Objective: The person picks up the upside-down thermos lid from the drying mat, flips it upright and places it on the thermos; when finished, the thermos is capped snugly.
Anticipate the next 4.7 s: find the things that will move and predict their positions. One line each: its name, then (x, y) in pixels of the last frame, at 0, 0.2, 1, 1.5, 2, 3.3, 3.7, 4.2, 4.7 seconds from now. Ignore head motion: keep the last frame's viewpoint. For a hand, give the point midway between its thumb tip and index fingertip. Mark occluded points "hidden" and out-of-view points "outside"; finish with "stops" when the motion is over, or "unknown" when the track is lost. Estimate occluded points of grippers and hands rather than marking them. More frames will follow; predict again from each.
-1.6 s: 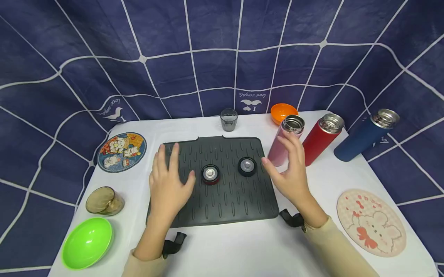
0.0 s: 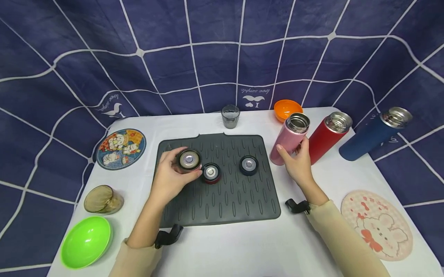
pink thermos lid: (189, 161) (205, 149) (273, 121) (301, 116) (302, 116) (300, 119) stops
left hand: (190, 160) (207, 148) (279, 113) (306, 116) (308, 111) (303, 117) stops

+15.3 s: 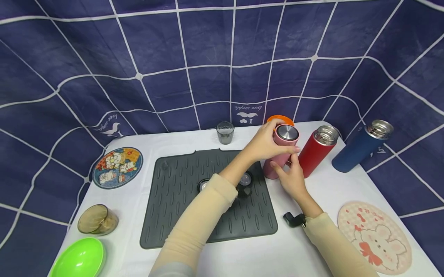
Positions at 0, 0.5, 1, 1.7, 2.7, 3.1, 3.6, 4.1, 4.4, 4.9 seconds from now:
left hand: (291, 135) (290, 137) (288, 136) (291, 136) (294, 135) (294, 135) (295, 135) (271, 134) (228, 153) (205, 183)
right hand: (277, 155) (278, 156) (278, 154) (278, 156) (277, 155) (276, 152) (274, 153) (285, 164) (318, 160) (322, 144)

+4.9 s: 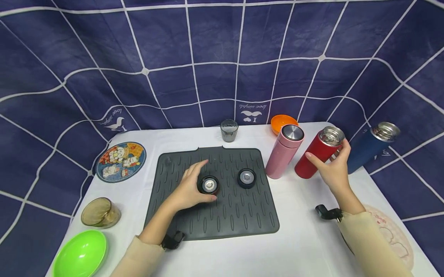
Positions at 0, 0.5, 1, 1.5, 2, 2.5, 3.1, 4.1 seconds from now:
red thermos lid: (210, 185) (210, 186) (210, 185) (210, 163) (247, 144) (306, 132) (352, 140) (345, 137)
red thermos bottle: (319, 152) (320, 153) (323, 158) (323, 157) (324, 158) (324, 158) (314, 175) (324, 159)
left hand: (209, 180) (211, 189) (209, 186) (213, 163) (251, 144) (317, 133) (357, 143) (350, 138)
right hand: (327, 144) (322, 145) (324, 150) (324, 150) (323, 151) (323, 151) (321, 156) (326, 155)

